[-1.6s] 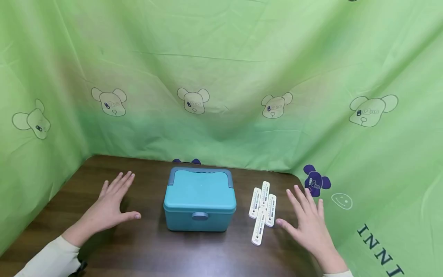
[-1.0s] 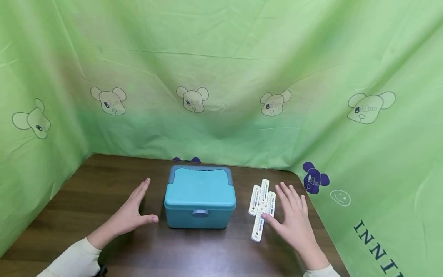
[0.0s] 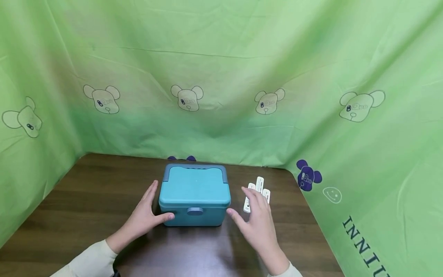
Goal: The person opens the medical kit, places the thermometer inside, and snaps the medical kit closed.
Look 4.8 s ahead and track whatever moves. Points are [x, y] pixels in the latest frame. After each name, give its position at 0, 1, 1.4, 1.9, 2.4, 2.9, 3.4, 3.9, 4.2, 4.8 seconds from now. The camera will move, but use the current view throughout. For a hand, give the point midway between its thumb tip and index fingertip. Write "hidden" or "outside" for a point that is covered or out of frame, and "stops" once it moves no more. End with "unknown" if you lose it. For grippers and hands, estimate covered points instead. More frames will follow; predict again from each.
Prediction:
left hand: [178, 196] [184, 195] [187, 193] [188, 193] [188, 193] [188, 193] [188, 192] [186, 193] [181, 195] [181, 193]
right hand: [247, 199] [214, 215] [212, 212] [210, 210] [209, 207] [209, 209] [211, 213] [214, 221] [238, 220] [242, 201]

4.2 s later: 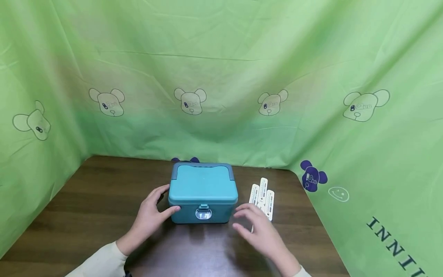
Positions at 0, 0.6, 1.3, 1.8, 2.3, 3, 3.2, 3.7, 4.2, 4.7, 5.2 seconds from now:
left hand: [187, 196] [187, 194] [184, 175] [185, 155] [188, 156] [190, 163] [190, 162] [190, 163] [190, 164] stops
right hand: [245, 220] [248, 202] [254, 181] [254, 162] [252, 159] [245, 163] [245, 163] [245, 164] [243, 165] stops

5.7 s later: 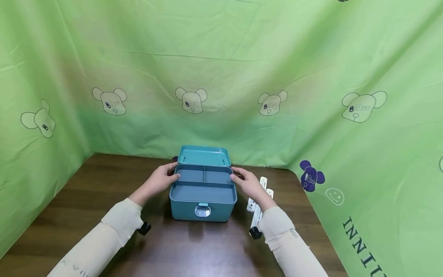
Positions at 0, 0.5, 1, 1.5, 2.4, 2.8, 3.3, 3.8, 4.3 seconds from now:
thermometer in white case: [269, 196] [269, 196] [269, 196] [269, 196] [271, 201] [275, 200] [279, 190] [269, 182] [261, 181]
left hand: [190, 168] [190, 182] [189, 187] stops
right hand: [243, 171] [251, 187] [275, 200] [281, 215] [287, 215] [292, 216] [298, 203] [293, 194] [287, 186]

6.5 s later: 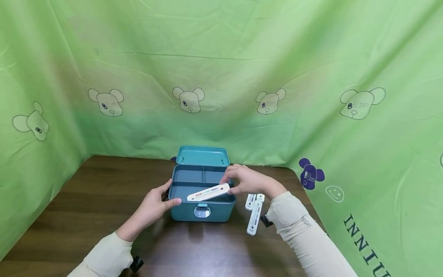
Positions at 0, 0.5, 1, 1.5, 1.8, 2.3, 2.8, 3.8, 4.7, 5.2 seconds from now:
thermometer in white case: [208, 192] [202, 194] [196, 196] [194, 197] stops
right hand: [236, 190] [229, 192] [225, 195] [222, 196] [221, 197] [222, 198] [225, 199] [254, 209] [263, 226] [263, 228]

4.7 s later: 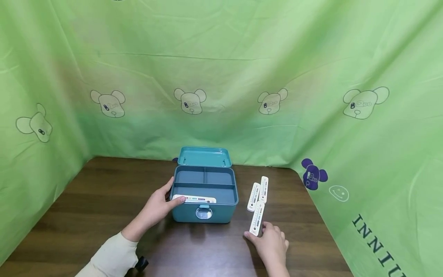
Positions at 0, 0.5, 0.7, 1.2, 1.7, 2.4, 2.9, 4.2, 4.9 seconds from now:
thermometer in white case: [257, 219] [258, 218] [260, 220] [263, 224] [259, 220] [259, 200] [246, 193] [227, 189] [218, 188]
right hand: [266, 228] [266, 229] [270, 234] [280, 241] [282, 237] [282, 213] [274, 200] [254, 187] [245, 187]

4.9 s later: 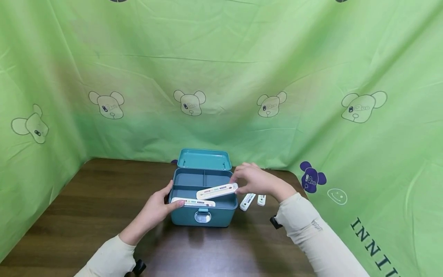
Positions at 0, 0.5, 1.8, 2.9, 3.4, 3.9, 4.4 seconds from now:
thermometer in white case: [217, 191] [207, 192] [195, 195] stops
right hand: [244, 189] [235, 192] [223, 196] [226, 193] [245, 185] [266, 184] [277, 188]

